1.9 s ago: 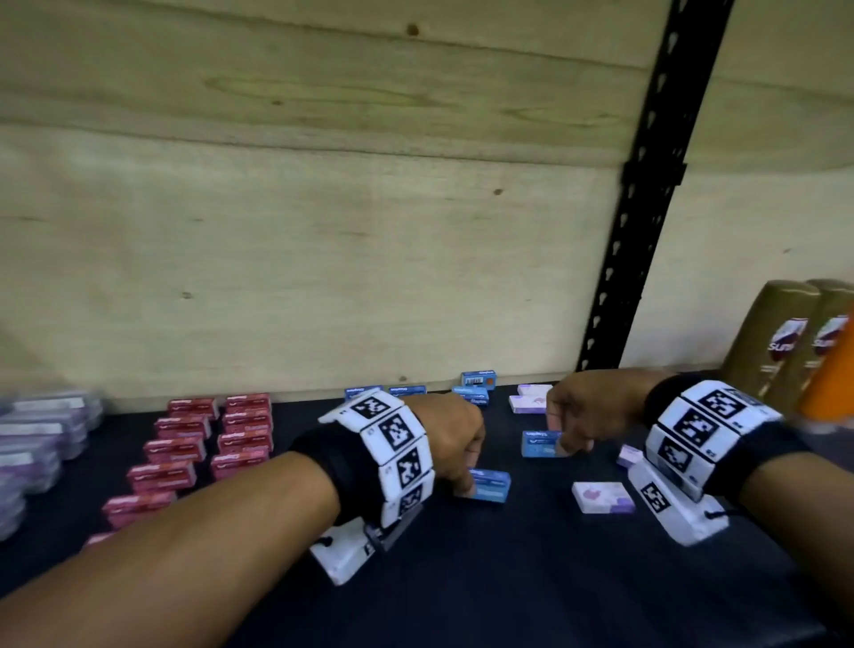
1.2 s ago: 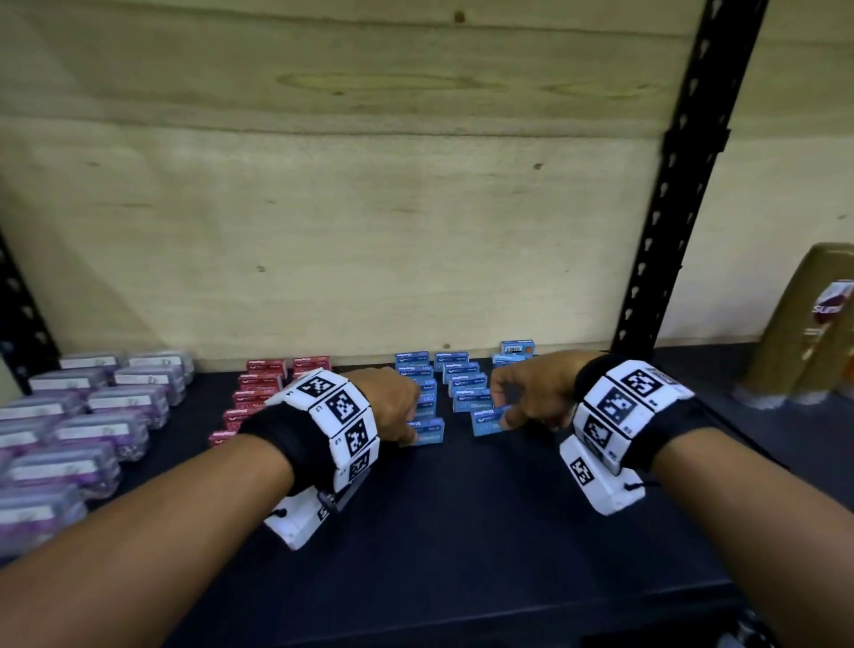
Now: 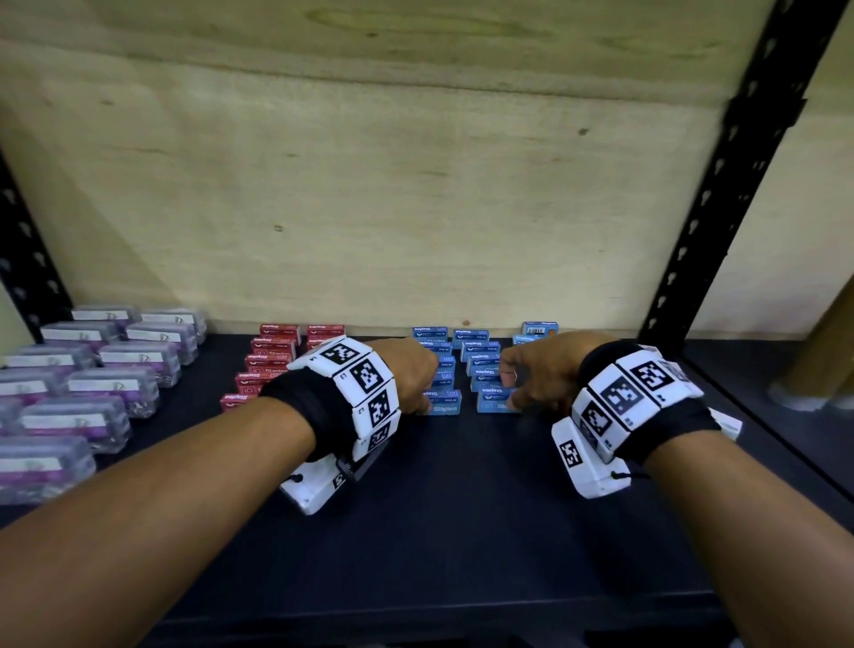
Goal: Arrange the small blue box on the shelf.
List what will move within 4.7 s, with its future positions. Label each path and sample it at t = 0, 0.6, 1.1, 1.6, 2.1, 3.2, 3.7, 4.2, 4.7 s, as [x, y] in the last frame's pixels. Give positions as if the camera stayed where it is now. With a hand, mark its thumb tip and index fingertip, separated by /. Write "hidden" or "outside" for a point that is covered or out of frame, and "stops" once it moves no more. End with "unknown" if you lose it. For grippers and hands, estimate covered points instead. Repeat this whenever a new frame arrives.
small blue staples box: [527, 339] [527, 339] [527, 339] [527, 339] [527, 339] [537, 334] [518, 328] [487, 420] [444, 433]
small blue staples box: [539, 327] [539, 327] [539, 327] [539, 330] [548, 324] [624, 358] [606, 366] [576, 418] [518, 435]
left hand: [433, 400]/[415, 386] [445, 393]/[415, 376] [494, 318]/[482, 311] [511, 316]/[499, 307] [516, 323]/[507, 313] [544, 335]/[552, 322] [528, 324]/[534, 314] [477, 415]/[469, 400] [433, 436]/[425, 417]
right hand: [508, 400]/[509, 383] [539, 408]/[531, 384] [565, 323]/[552, 317] [556, 340]/[558, 328] [563, 329]/[562, 323] [646, 364]/[608, 352] [611, 368]/[579, 355] [582, 426]/[570, 420] [522, 441]/[518, 426]

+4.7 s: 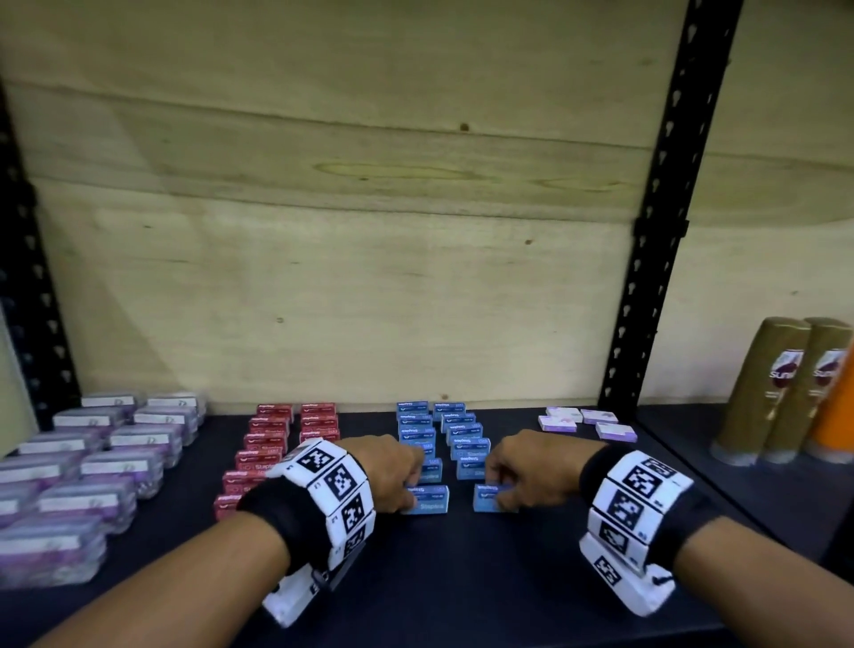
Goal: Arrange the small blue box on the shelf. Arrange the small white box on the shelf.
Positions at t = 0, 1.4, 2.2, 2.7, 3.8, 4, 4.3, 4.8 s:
small white and purple box: [556, 424] [556, 424] [556, 424] [556, 424] [560, 422] [560, 427] [541, 420] [527, 418]
left hand: [418, 502]/[409, 485] [419, 488]/[406, 479] [442, 476]/[420, 466] [525, 405]/[514, 403] [555, 420]/[547, 412] [550, 424]/[546, 415] [531, 421]/[533, 409] [523, 414]/[520, 407]
right hand: [496, 503]/[493, 490] [483, 495]/[488, 481] [515, 498]/[513, 474] [591, 413]/[588, 407] [584, 426]/[586, 413] [588, 423]/[589, 409] [587, 416]/[580, 401] [573, 416]/[561, 402]

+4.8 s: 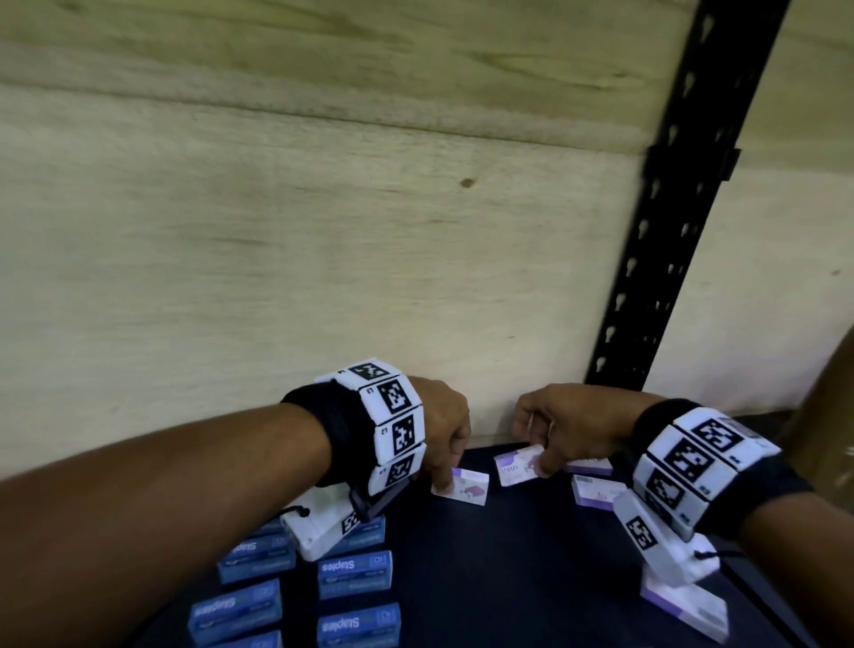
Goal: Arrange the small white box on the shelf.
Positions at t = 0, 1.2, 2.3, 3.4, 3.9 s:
small white and purple box: [590, 466] [583, 461] [624, 482] [627, 487] [626, 489]
small white and purple box: [599, 493] [599, 493] [608, 504] [605, 563] [578, 554]
left hand: [457, 479]/[454, 461] [510, 469]/[490, 442] [597, 500]/[577, 474] [593, 583]/[630, 531] [584, 572]/[621, 538]
right hand: [537, 473]/[518, 445] [587, 465]/[571, 446] [640, 510]/[635, 481] stops

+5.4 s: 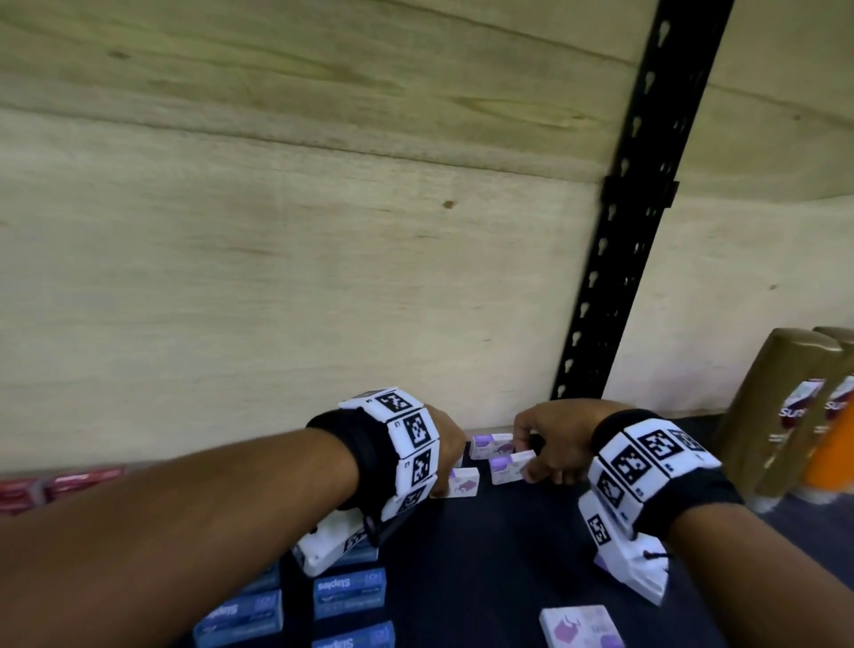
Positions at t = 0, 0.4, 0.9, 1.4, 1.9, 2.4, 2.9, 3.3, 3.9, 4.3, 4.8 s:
small white and purple box: [632, 572] [632, 572] [632, 572] [632, 572] [632, 572] [634, 572] [613, 540] [594, 520] [553, 508] [526, 508] [528, 501]
small white and purple box: [582, 628] [582, 628] [582, 628] [582, 628] [582, 628] [586, 631] [550, 605] [518, 580] [461, 532] [450, 513] [460, 506]
left hand: [444, 476]/[445, 462] [443, 473]/[429, 462] [445, 479]/[424, 463] [444, 476]/[427, 464] [454, 489]/[439, 445] outside/[557, 603] [530, 616]/[526, 564] [508, 578]/[544, 586] [472, 529]/[449, 506] [452, 515]/[449, 484] [458, 506]/[449, 480]
right hand: [524, 478]/[524, 456] [521, 476]/[523, 456] [521, 478]/[522, 460] [522, 482]/[520, 462] [528, 488]/[524, 453] [635, 577]/[641, 543] [624, 548]/[591, 533] [599, 508]/[587, 518] [568, 508]/[559, 499] [539, 505]/[538, 485] [538, 498]/[535, 478]

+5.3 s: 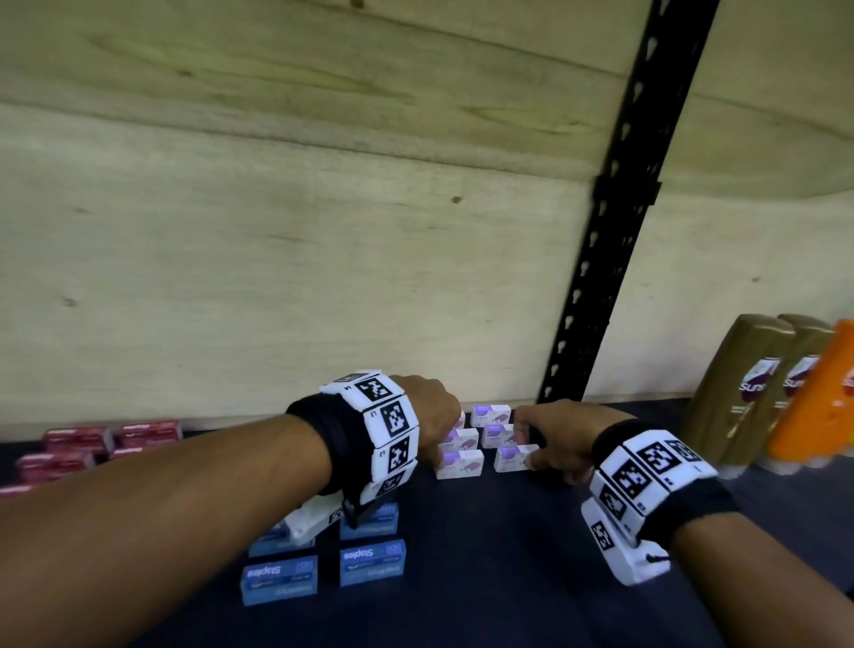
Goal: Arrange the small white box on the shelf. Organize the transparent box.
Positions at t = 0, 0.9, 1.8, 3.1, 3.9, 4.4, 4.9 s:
left hand: [444, 458]/[432, 433] [26, 470]/[12, 438] outside outside outside outside outside
right hand: [527, 458]/[525, 439] [213, 457]/[235, 422] outside outside outside outside outside

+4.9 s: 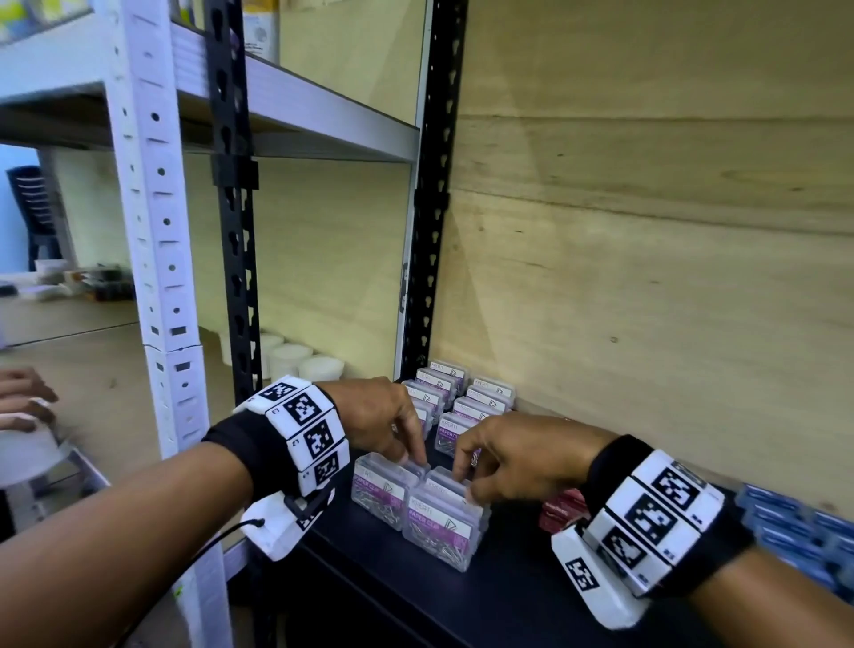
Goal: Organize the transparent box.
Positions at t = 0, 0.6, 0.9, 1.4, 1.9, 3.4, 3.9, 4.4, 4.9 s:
transparent box with purple label: [416, 417] [409, 417] [408, 419] [411, 431] [408, 449] stops
transparent box with purple label: [456, 434] [462, 434] [463, 435] [463, 447] [463, 467] [471, 479] stops
transparent box with purple label: [427, 396] [427, 396] [427, 396] [427, 396] [427, 396] [422, 404] [425, 417] [428, 438] [430, 441]
transparent box with purple label: hidden hidden hidden hidden [466, 405] [475, 417] [477, 428] [483, 452] [483, 459]
left hand: [410, 462]/[429, 463] [420, 403]/[427, 399] [423, 391]/[426, 391] [424, 412]/[430, 411] [421, 433]/[431, 433] [430, 384]/[438, 382] [432, 399]/[442, 400] [433, 420]/[448, 421] [433, 428]/[449, 431]
right hand: [460, 495]/[452, 481] [468, 422]/[466, 409] [460, 425]/[457, 412] [464, 440]/[456, 426] [466, 465]/[458, 452] [473, 413]/[467, 397] [474, 425]/[469, 410] [479, 453]/[474, 436] [480, 465]/[472, 449]

